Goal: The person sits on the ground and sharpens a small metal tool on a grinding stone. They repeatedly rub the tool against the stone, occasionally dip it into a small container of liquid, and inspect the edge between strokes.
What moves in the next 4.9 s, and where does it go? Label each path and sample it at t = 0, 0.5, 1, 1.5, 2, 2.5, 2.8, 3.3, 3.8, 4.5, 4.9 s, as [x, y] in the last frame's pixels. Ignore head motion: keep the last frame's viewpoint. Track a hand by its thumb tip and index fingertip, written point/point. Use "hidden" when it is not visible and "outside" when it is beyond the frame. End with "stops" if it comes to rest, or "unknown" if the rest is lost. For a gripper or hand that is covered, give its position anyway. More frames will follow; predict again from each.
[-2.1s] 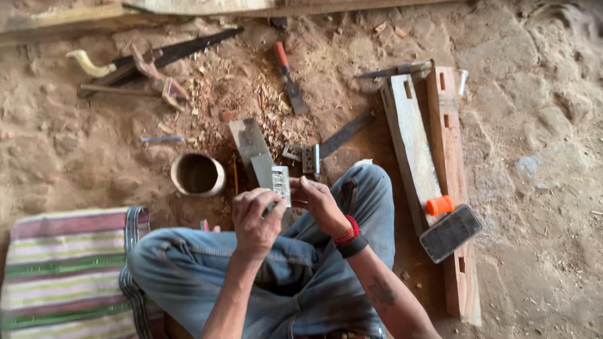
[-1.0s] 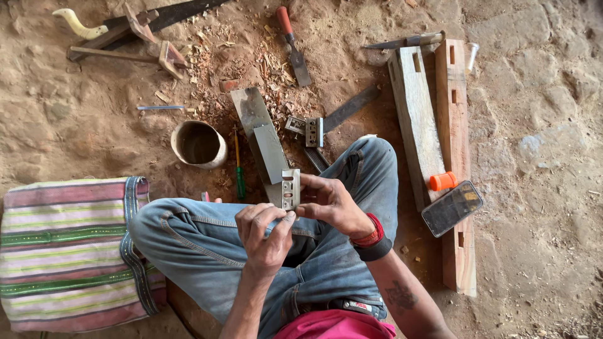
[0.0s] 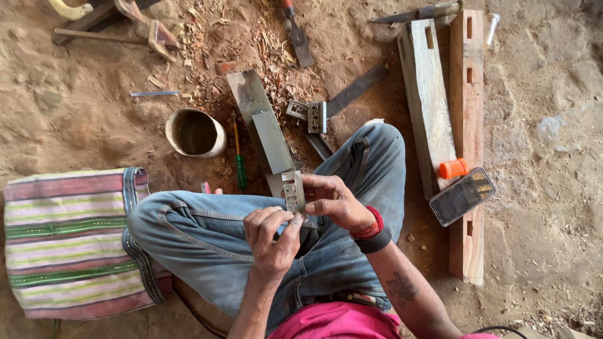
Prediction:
flat metal planer blade: [294, 195] [291, 201] [292, 199] [295, 197] [295, 189] [295, 201] [254, 178] [218, 148] [189, 123] [170, 126] [168, 125]
left hand: [299, 216]/[301, 216] [302, 220]/[293, 220] [286, 216]/[276, 215] [294, 215]/[282, 214] [289, 212]/[281, 211] [292, 217]/[281, 216] [243, 195]/[233, 196] [209, 130]/[212, 129] [184, 122]/[179, 115] [162, 131]/[154, 127] [164, 125]/[155, 122]
right hand: [312, 210]/[288, 179] [307, 196]/[288, 183] [308, 189]/[310, 180] [299, 190]/[304, 173] [285, 203]/[302, 172] [304, 181]/[306, 184] [325, 162]/[313, 168] [328, 147]/[318, 153] [277, 144]/[273, 138] [207, 134]/[216, 138] [210, 128]/[214, 119]

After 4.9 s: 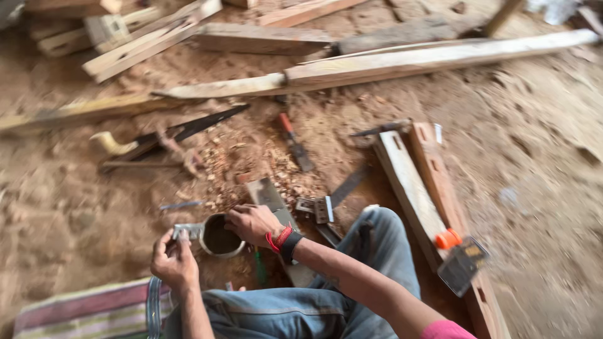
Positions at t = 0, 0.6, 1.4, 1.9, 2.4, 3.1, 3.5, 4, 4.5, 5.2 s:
flat metal planer blade: [187, 232] [201, 237] [233, 243] [261, 235] [277, 212] hidden hidden hidden hidden hidden
perforated metal blade holder: [323, 210] [323, 210] [322, 209] [321, 215] [317, 216] [316, 221] [320, 221] [316, 220] [316, 218] [321, 214]
green-handled screwdriver with yellow shaft: [259, 259] [259, 259] [259, 259] [259, 259] [259, 259] [259, 259] [259, 259] [259, 259] [252, 244] [254, 210]
left hand: [185, 232]/[176, 231] [192, 235]/[185, 230] [242, 236]/[231, 226] [267, 234]/[268, 225] [303, 210]/[296, 201] [294, 209]/[290, 202] [313, 245]/[298, 193] [303, 249]/[296, 203] [257, 266]/[248, 260] [254, 234]/[248, 227]
right hand: [230, 229]/[233, 221] [320, 205]/[322, 189] [321, 207]/[311, 192] [316, 208]/[305, 197] [314, 218]/[303, 206] [313, 219]/[300, 204] [314, 217]/[300, 206] [305, 226]/[298, 215] [309, 215]/[301, 206] [313, 209]/[308, 203]

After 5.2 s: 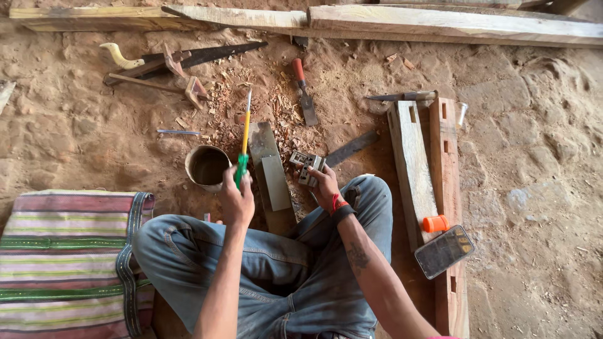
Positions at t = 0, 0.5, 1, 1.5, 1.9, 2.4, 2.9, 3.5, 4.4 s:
perforated metal blade holder: [312, 170] [312, 171] [310, 172] [308, 171] [307, 173] [300, 175] [298, 174] [298, 175] [311, 168]
green-handled screwdriver with yellow shaft: [244, 151] [235, 155] [242, 162] [263, 191] [262, 193] [245, 188] [245, 196] [253, 203] [267, 208]
left hand: [244, 177]/[240, 169] [236, 182]/[243, 175] [237, 188]/[234, 178] [242, 204]/[245, 201] [240, 204]/[243, 203] [234, 197]/[230, 189] [235, 202]/[234, 193] [249, 216]/[251, 200] [263, 222]/[262, 207]
right hand: [310, 167]/[307, 160] [310, 167]/[307, 161] [308, 169]/[306, 157] [304, 169]/[306, 151] [303, 172]/[305, 152] [296, 179]/[296, 156] [295, 181]/[293, 159] [295, 181]/[292, 158] [307, 168]/[309, 148]

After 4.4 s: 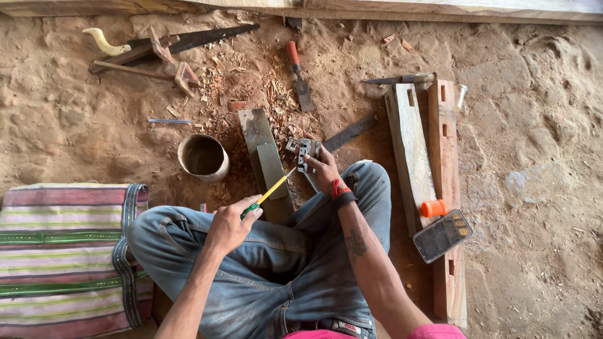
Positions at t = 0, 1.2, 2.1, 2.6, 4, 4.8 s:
perforated metal blade holder: [308, 155] [300, 158] [297, 158] [296, 158] [266, 176] [272, 174]
green-handled screwdriver with yellow shaft: [264, 197] [262, 198] [259, 208] [263, 200] [239, 158] [239, 158]
left hand: [260, 211]/[259, 195] [254, 208]/[249, 197] [250, 212]/[255, 206] [253, 214]/[251, 199] [260, 169]/[243, 166] [268, 190]/[270, 161]
right hand: [304, 156]/[306, 135] [295, 164]/[294, 141] [293, 165]/[292, 140] [292, 164]/[290, 141] [279, 191]/[279, 194] [279, 195]/[276, 178]

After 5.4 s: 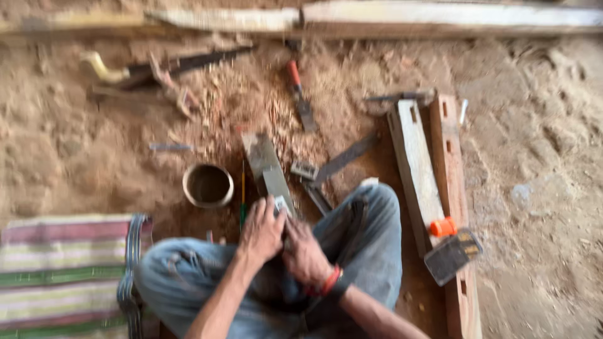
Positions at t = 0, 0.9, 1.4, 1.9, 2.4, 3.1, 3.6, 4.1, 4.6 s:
perforated metal blade holder: [281, 208] [277, 196] [274, 196] [275, 194] [277, 194] [273, 200] stops
left hand: [273, 226]/[281, 206] [273, 210]/[276, 196] [269, 210]/[273, 194] [274, 208]/[275, 192] [275, 208]/[275, 191] [272, 215]/[273, 197] stops
right hand: [286, 246]/[283, 214] [283, 238]/[282, 202] [281, 237]/[281, 201] [278, 237]/[281, 197] [279, 238]/[283, 197] [275, 249]/[280, 203] [282, 256]/[285, 208] [276, 249]/[280, 201] [277, 250]/[281, 202]

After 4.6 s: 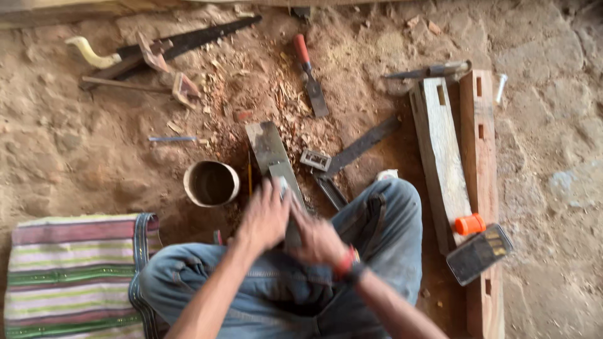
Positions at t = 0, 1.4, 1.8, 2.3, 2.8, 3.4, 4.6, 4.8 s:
perforated metal blade holder: [283, 189] [289, 207] [285, 188] [284, 190] [285, 191] [292, 209] [284, 171] [292, 210]
left hand: [280, 207]/[282, 185] [294, 234]/[294, 202] [287, 214]/[288, 187] [287, 218]/[286, 190] [289, 220]/[288, 192] [295, 233]/[294, 207] [286, 198]/[285, 172] [295, 234]/[294, 207]
right hand: [289, 244]/[291, 194] [296, 263]/[297, 205] [298, 244]/[295, 193] [293, 252]/[293, 195] [292, 251]/[293, 195] [294, 270]/[300, 212] [291, 233]/[297, 182] [288, 271]/[296, 210]

